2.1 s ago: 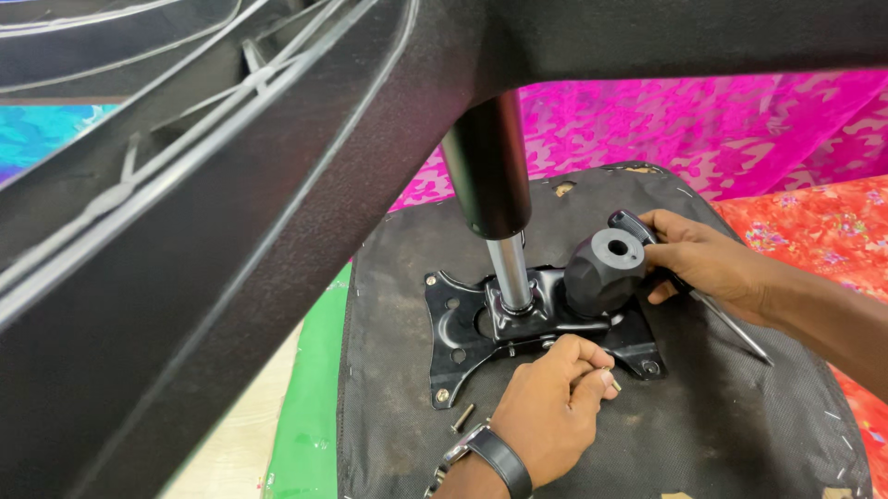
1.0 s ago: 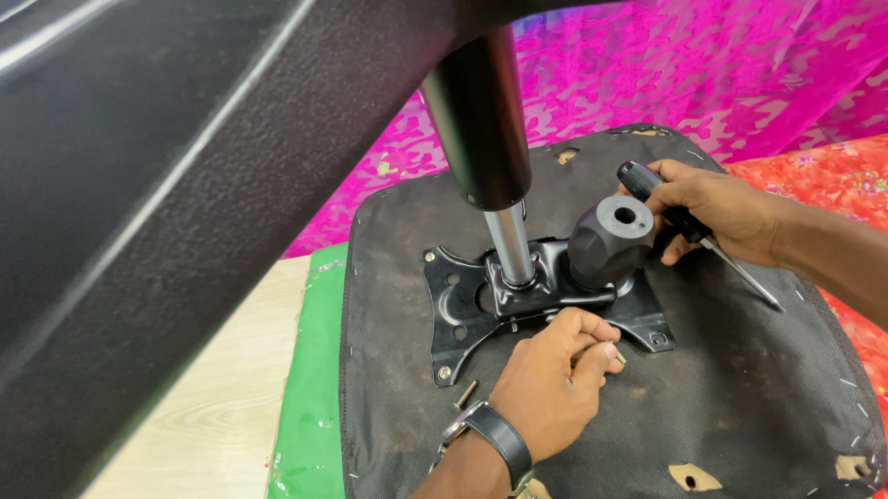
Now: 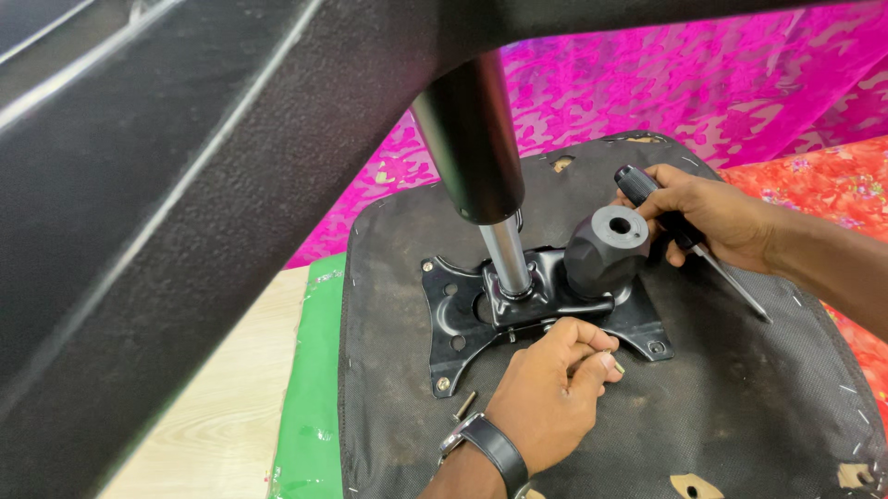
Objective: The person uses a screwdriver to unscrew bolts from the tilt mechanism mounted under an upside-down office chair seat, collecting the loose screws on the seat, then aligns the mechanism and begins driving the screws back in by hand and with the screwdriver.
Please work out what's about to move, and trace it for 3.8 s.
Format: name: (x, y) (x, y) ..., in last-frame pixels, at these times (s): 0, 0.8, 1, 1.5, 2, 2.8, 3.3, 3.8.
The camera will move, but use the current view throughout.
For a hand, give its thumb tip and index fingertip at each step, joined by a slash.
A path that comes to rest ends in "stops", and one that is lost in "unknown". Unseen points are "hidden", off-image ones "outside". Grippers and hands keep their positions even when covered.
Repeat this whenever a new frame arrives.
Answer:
black-handled screwdriver: (690, 241) (681, 235) (684, 235) (699, 263) (730, 301) (742, 302) (740, 305) (694, 272)
silver bolt: (617, 367) (619, 367) (618, 363) (617, 339) (651, 334) (666, 343) (665, 341) (675, 338)
left hand: (605, 358)/(610, 352) (606, 359)/(611, 353) (607, 356)/(609, 349) (616, 343)/(616, 334) (646, 334)/(658, 323) (663, 348)/(661, 332) (664, 354)/(655, 338) (696, 363)/(672, 335)
right hand: (633, 204)/(622, 198) (619, 203)/(613, 202) (621, 203)/(616, 201) (632, 230)/(632, 215) (637, 238)/(640, 230) (642, 247)/(640, 239) (638, 245)/(643, 237) (641, 213)/(640, 222)

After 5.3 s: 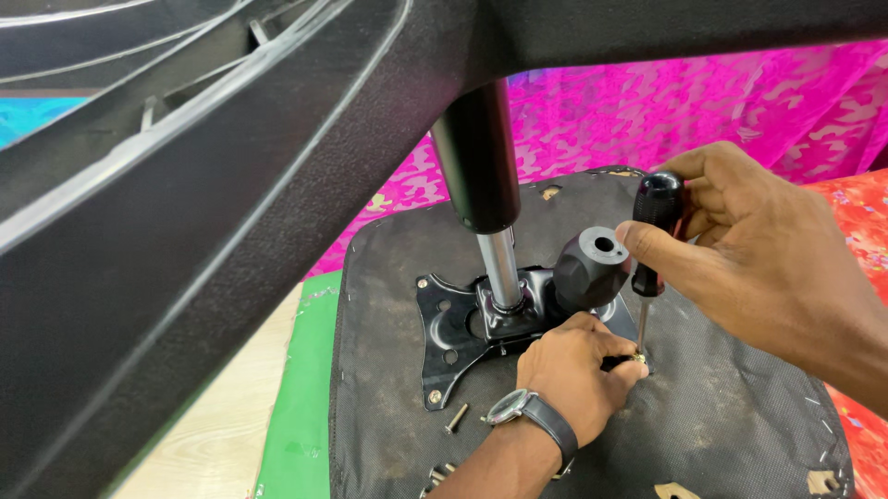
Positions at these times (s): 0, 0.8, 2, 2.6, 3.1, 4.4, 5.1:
black-handled screwdriver: (648, 269) (653, 268) (669, 291) (663, 288) (674, 295) (683, 300) (664, 292)
left hand: (644, 370)/(632, 354) (638, 361)/(637, 351) (661, 347)/(642, 345) (642, 349)/(646, 336) (666, 354)/(644, 344) (679, 359)/(643, 347) (638, 340)/(640, 322)
right hand: (635, 238)/(671, 195) (644, 241)/(632, 169) (664, 247)/(643, 222) (636, 266)/(667, 212) (658, 246)/(694, 245) (660, 251)/(744, 260) (686, 279)/(656, 232)

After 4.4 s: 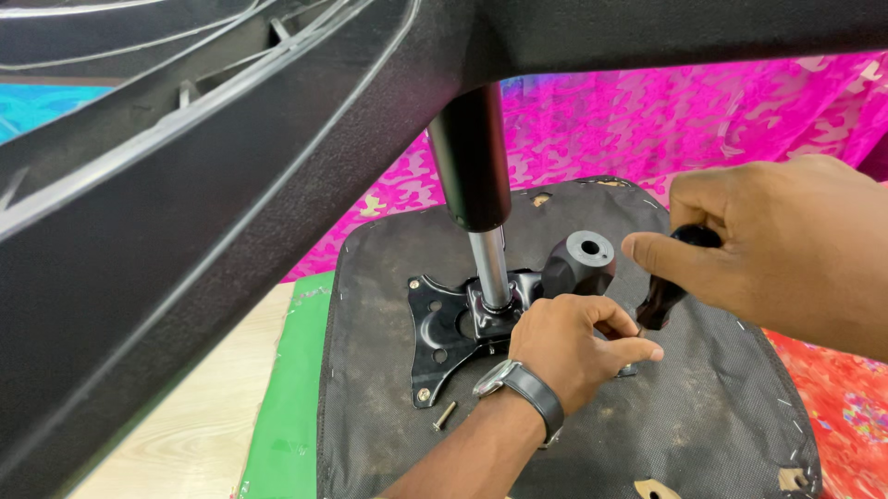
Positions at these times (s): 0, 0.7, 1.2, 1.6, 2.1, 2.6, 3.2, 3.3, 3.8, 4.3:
black-handled screwdriver: (660, 299) (644, 292) (656, 291) (662, 295) (669, 308) (675, 315) (671, 312) (675, 315) (670, 316) (663, 311)
left hand: (658, 357)/(625, 346) (619, 339)/(622, 322) (652, 328)/(636, 300) (657, 367)/(641, 323) (631, 368)/(621, 366) (640, 380)/(617, 368) (639, 376)/(615, 362) (642, 374)/(616, 366) (625, 372)/(628, 363) (639, 367)/(613, 364)
right hand: (640, 253)/(716, 262) (664, 280)/(637, 235) (655, 262)/(718, 246) (649, 257)/(696, 259) (702, 298)/(674, 261) (660, 290)/(722, 279) (684, 303)/(692, 264) (671, 295)/(709, 270) (674, 317)/(676, 258) (663, 314)/(650, 266)

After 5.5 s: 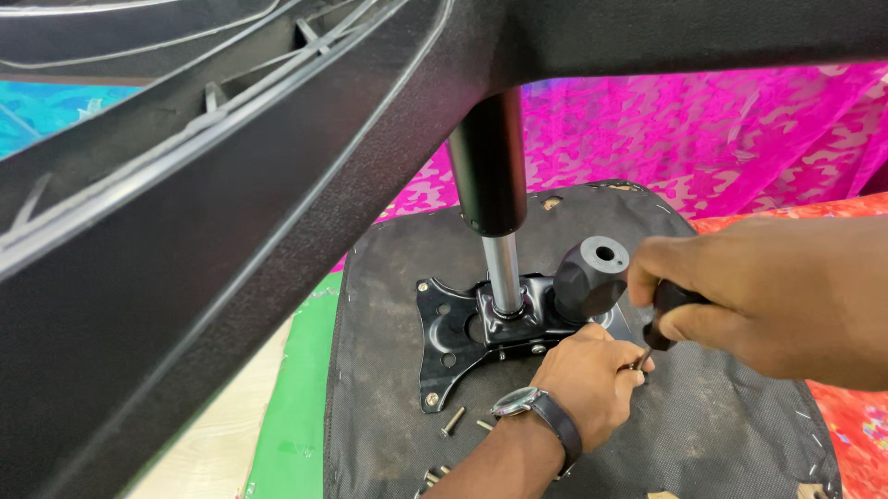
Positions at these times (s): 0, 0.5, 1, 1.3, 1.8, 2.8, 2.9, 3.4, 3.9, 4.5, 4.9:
black-handled screwdriver: (662, 326) (676, 318) (674, 307) (681, 310) (681, 308) (696, 318) (696, 321) (679, 312) (689, 318) (683, 313) (681, 309)
left hand: (636, 374)/(645, 370) (652, 377)/(632, 374) (651, 376)/(643, 365) (656, 372)/(639, 370) (648, 376)/(642, 368) (654, 375)/(630, 366) (653, 374)/(625, 367) (634, 376)/(627, 360) (649, 379)/(627, 369) (633, 385)/(631, 362) (650, 382)/(627, 366)
right hand: (679, 326)/(671, 309) (670, 288)/(694, 288) (666, 273)/(716, 258) (679, 291)/(686, 273) (692, 274)/(721, 264) (695, 268)/(778, 291) (695, 264)/(782, 298) (739, 298)/(697, 261) (677, 262)/(790, 320) (713, 304)/(683, 257) (660, 262)/(747, 289)

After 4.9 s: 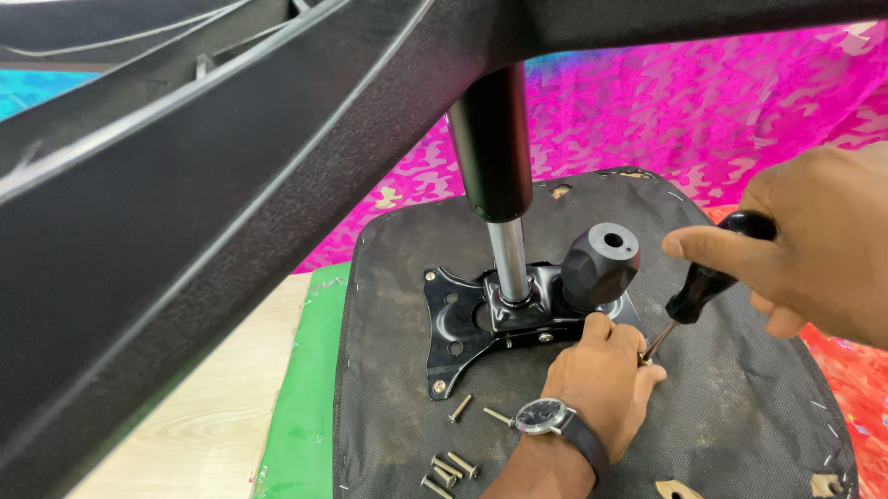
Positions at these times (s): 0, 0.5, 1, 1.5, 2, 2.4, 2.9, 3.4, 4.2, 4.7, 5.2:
black-handled screwdriver: (691, 298) (699, 301) (693, 299) (705, 312) (691, 302) (691, 303) (688, 299) (684, 315) (697, 312) (700, 305) (680, 302)
right hand: (669, 250)/(760, 277) (711, 279)/(723, 269) (707, 277)/(760, 268) (709, 306)/(721, 267) (703, 289)/(737, 273) (682, 263)/(764, 276) (727, 292)/(702, 245) (670, 274)/(781, 317) (735, 314)/(706, 269) (685, 258)/(772, 269) (717, 293)/(701, 250)

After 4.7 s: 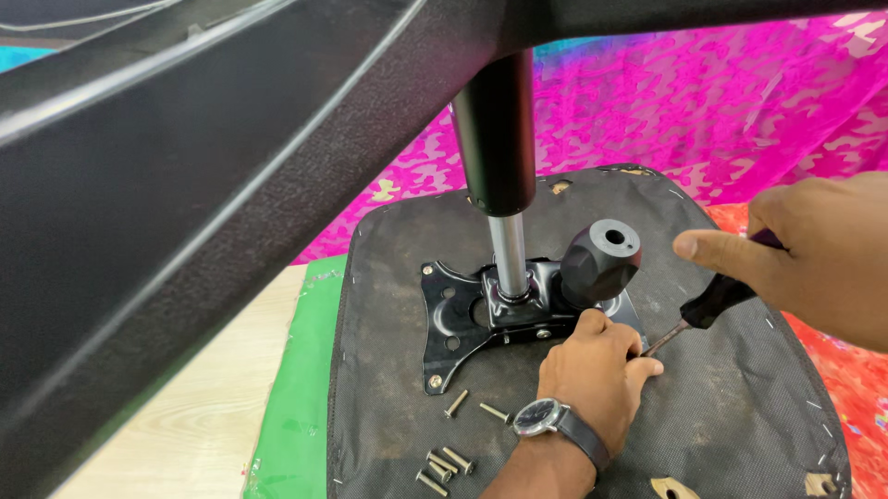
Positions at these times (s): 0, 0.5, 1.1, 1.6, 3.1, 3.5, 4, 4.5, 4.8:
black-handled screwdriver: (706, 305) (686, 302) (699, 302) (697, 304) (700, 316) (692, 304) (704, 319) (696, 303) (692, 304)
right hand: (693, 257)/(781, 270) (724, 293)/(709, 250) (698, 256)/(792, 277) (737, 302)/(694, 258) (688, 254)/(809, 307) (717, 315)/(693, 257) (702, 283)/(827, 296) (725, 308)/(710, 255) (732, 294)/(717, 247)

